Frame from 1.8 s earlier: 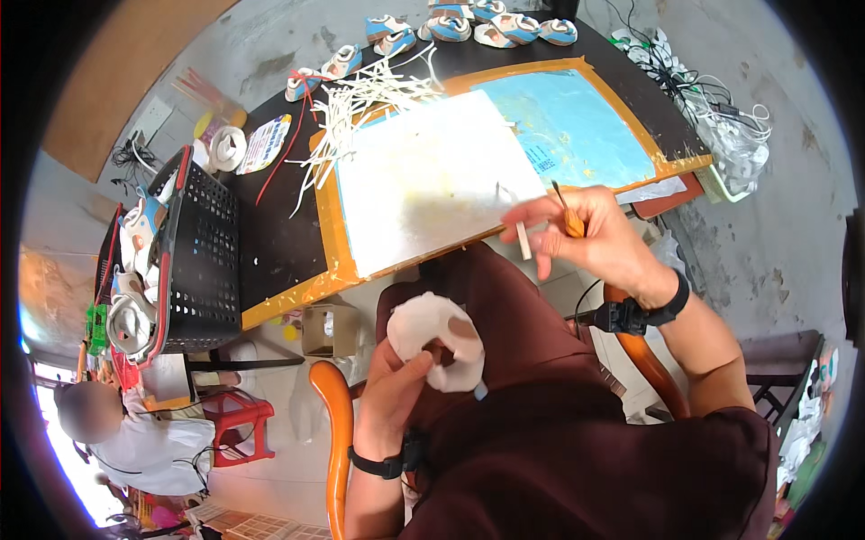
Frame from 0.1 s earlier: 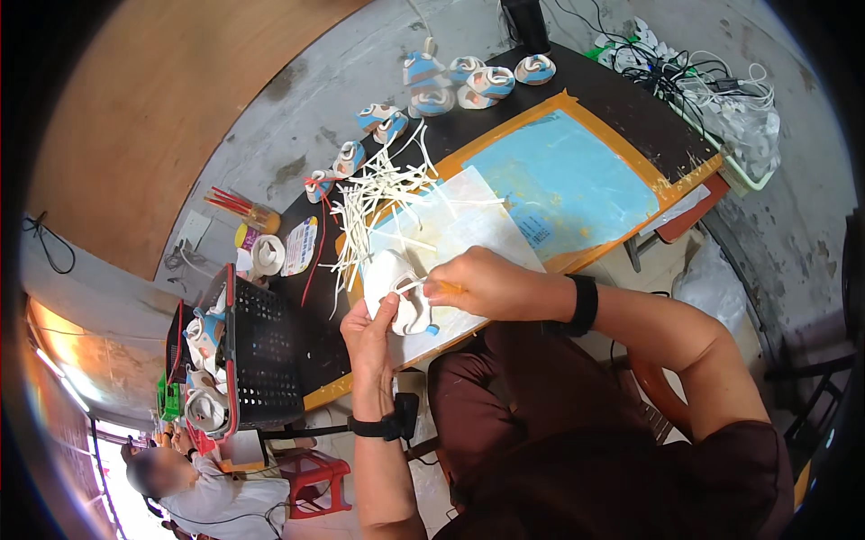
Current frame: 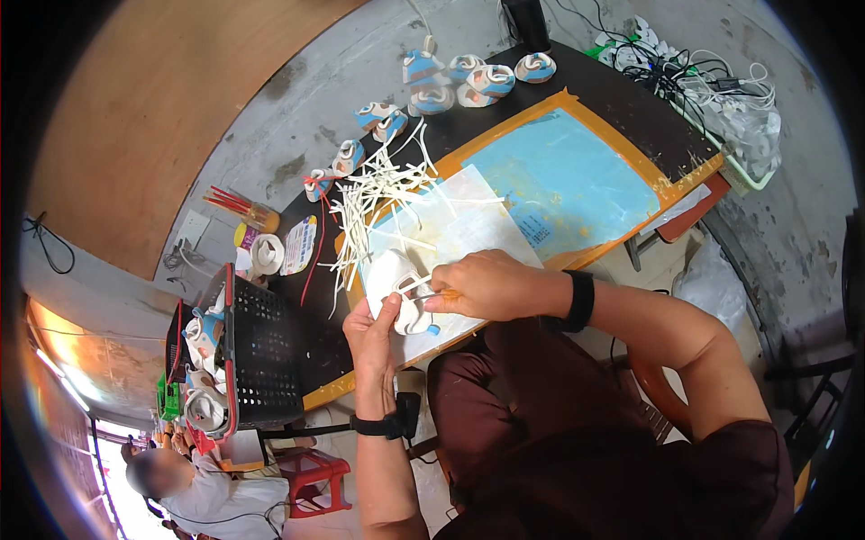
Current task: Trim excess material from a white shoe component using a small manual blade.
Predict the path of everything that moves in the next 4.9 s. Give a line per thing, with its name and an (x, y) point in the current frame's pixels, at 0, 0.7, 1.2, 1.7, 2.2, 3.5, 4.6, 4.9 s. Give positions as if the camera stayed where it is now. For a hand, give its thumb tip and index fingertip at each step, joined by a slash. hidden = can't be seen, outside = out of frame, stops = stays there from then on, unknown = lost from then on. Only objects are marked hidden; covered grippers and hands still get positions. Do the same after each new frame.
white shoe upper: (396, 290) (399, 289) (397, 288) (401, 286) (408, 281) (414, 272) (412, 274) (404, 271)
orange-handled metal tool: (441, 296) (422, 293) (419, 292) (420, 289) (423, 283) (422, 279) (431, 276) (414, 280)
left hand: (396, 295)/(394, 287) (400, 297)/(395, 284) (398, 297)/(393, 284) (407, 298)/(401, 285) (413, 290)/(405, 273) (411, 282)/(407, 264) (406, 285)/(410, 283) (407, 290)/(409, 276)
right hand: (442, 302)/(446, 291) (438, 294)/(452, 298) (435, 291)/(452, 299) (439, 290)/(454, 297) (441, 289)/(451, 292) (434, 285)/(418, 282) (424, 279)/(429, 281) (430, 286)/(432, 285)

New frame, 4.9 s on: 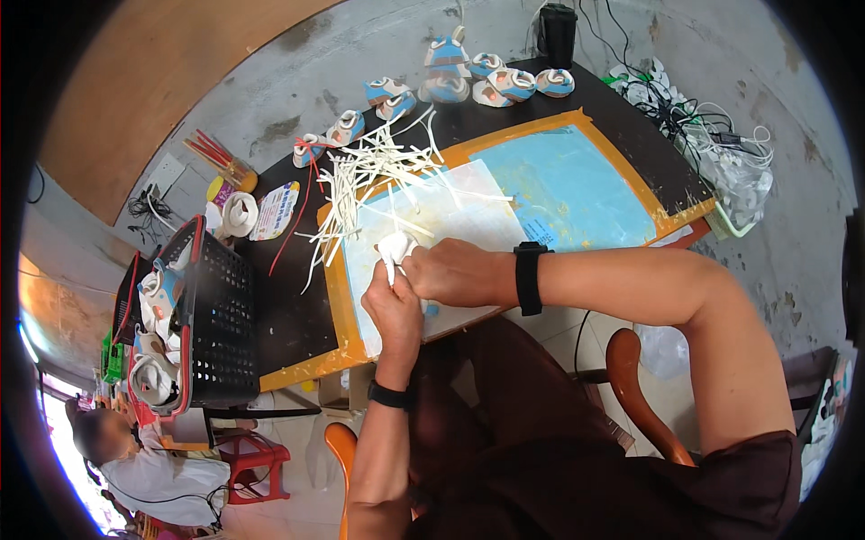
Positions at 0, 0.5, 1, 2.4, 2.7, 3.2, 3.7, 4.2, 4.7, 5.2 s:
white shoe upper: (395, 254) (395, 253) (395, 260) (414, 281) (419, 279) (415, 276) (414, 282) (412, 280) stops
orange-handled metal tool: (404, 265) (404, 264) (422, 259) (417, 249) (429, 244) (435, 235) (422, 249) (433, 240) (450, 227) (446, 244)
white shoelace: (391, 270) (391, 269) (384, 270) (412, 273) (421, 270) (398, 302) (394, 302) (391, 303) (398, 285) (405, 299)
left hand: (394, 274)/(398, 259) (395, 273)/(398, 260) (393, 265)/(393, 261) (394, 255)/(410, 255) (401, 255)/(418, 256) (390, 262)/(404, 258) (384, 263)/(401, 257) (388, 270)/(403, 257) (390, 269)/(403, 267) (401, 287)/(406, 284)
right hand: (421, 273)/(423, 272) (419, 280)/(429, 277) (432, 264)/(443, 259) (421, 256)/(432, 257) (425, 259)/(429, 260) (437, 266)/(440, 272) (409, 265)/(428, 274) (426, 270)/(426, 274) (439, 251)/(446, 261) (430, 271)/(434, 271)

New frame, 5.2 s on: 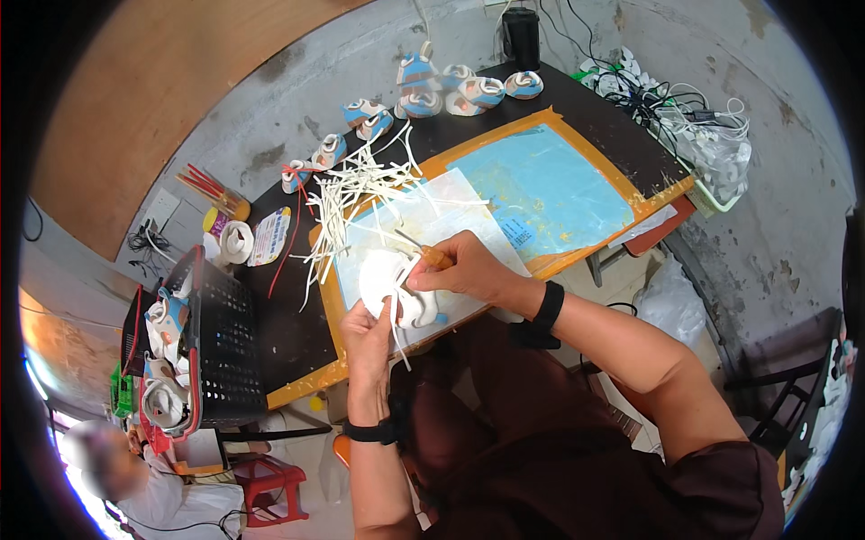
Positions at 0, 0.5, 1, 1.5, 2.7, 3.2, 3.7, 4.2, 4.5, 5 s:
white shoe upper: (395, 286) (398, 287) (398, 298) (388, 311) (374, 325) (394, 329) (402, 338) (399, 300) stops
orange-handled metal tool: (427, 252) (421, 250) (427, 247) (425, 269) (433, 310) (430, 305) (429, 327) (428, 284) (429, 272) (425, 271)
white shoelace: (395, 308) (406, 311) (397, 288) (407, 287) (395, 344) (425, 342) (412, 321) (407, 293) (402, 285) (411, 289)
left hand: (391, 297)/(395, 293) (399, 296)/(401, 290) (385, 302)/(389, 291) (375, 305)/(378, 296) (383, 342)/(382, 322) (421, 350)/(415, 337) (365, 342)/(378, 318) (402, 313)/(397, 288) (403, 304)/(398, 279) (406, 298)/(400, 278)
right hand: (415, 279)/(420, 279) (410, 265)/(430, 270) (412, 265)/(426, 271) (407, 296)/(404, 285) (415, 319)/(420, 331) (412, 329)/(419, 329) (421, 349)/(420, 331) (421, 303)/(423, 293) (416, 290)/(416, 289) (420, 290)/(422, 285)

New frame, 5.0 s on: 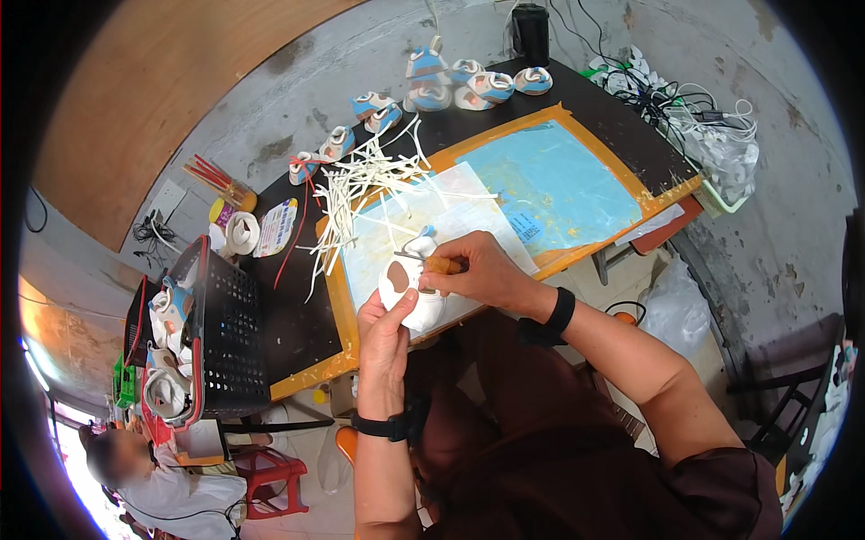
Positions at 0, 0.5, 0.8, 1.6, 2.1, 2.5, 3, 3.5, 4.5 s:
white shoe upper: (411, 289) (412, 288) (414, 289) (388, 277) (389, 273) (387, 271) (385, 272) (385, 271) (394, 264)
orange-handled metal tool: (434, 263) (435, 262) (435, 261) (435, 291) (436, 288) (435, 294) (436, 297) (433, 294) (427, 288)
white shoelace: (419, 281) (421, 280) (421, 279) (414, 277) (415, 274) (416, 273) (415, 274) (417, 273) (434, 267)
left hand: (413, 290)/(408, 270) (418, 286)/(412, 268) (414, 280)/(413, 268) (391, 278)/(383, 265) (391, 276)/(385, 262) (394, 277)/(386, 263) (391, 278)/(382, 263) (390, 276)/(381, 262) (397, 273)/(398, 261)
right hand: (428, 281)/(430, 278) (431, 278)/(453, 279) (434, 282)/(446, 276) (434, 298)/(446, 302) (428, 292)/(442, 304) (429, 286)/(424, 311) (428, 286)/(421, 314) unknown

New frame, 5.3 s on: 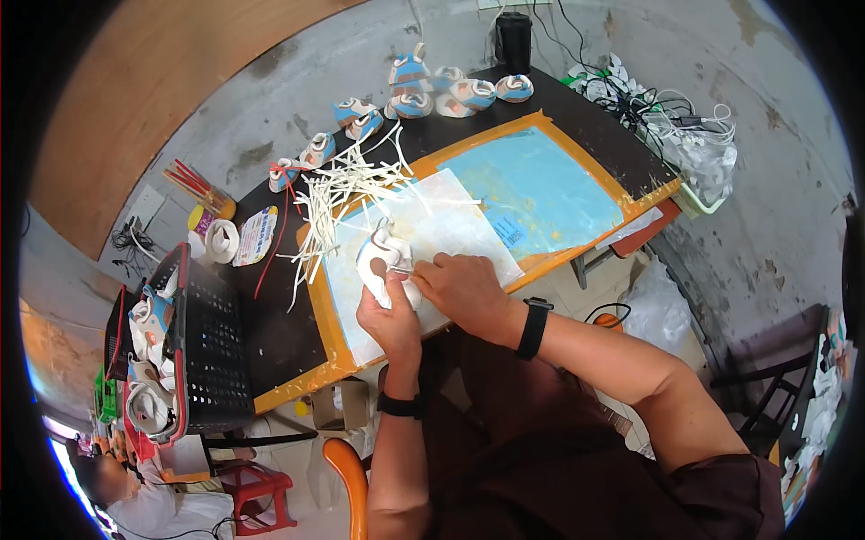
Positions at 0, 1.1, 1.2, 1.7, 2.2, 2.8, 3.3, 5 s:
white shoe upper: (387, 267) (386, 260) (386, 259) (386, 261) (386, 258) (399, 295) (400, 294) (404, 299)
orange-handled metal tool: (408, 274) (415, 270) (415, 269) (407, 274) (400, 278) (420, 246) (411, 243) (419, 238)
white shoelace: (401, 275) (450, 254) (450, 253) (450, 250) (446, 271) (440, 300) (434, 299) (440, 317)
right hand: (417, 281)/(431, 277) (423, 288)/(406, 271) (426, 286)/(404, 269) (403, 284)/(397, 280) (396, 267)/(390, 274) (411, 267)/(406, 262) (421, 260)/(436, 257) (415, 263)/(417, 275)

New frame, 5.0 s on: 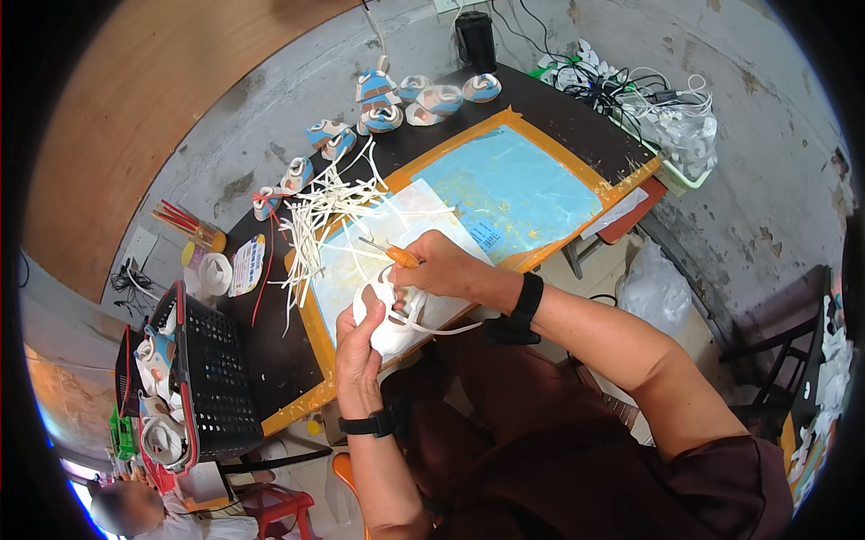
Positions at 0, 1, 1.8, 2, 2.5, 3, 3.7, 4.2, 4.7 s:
orange-handled metal tool: (396, 254) (378, 267) (389, 289) (390, 295) (392, 298) (396, 314) (401, 310) (397, 317) (405, 306)
right hand: (394, 278)/(399, 290) (387, 297)/(397, 301) (390, 315)/(403, 314) (395, 317)/(404, 318) (393, 309)/(414, 305) (404, 325)/(419, 319) (406, 324)/(412, 318) (403, 325)/(414, 318) (401, 318)/(408, 316)

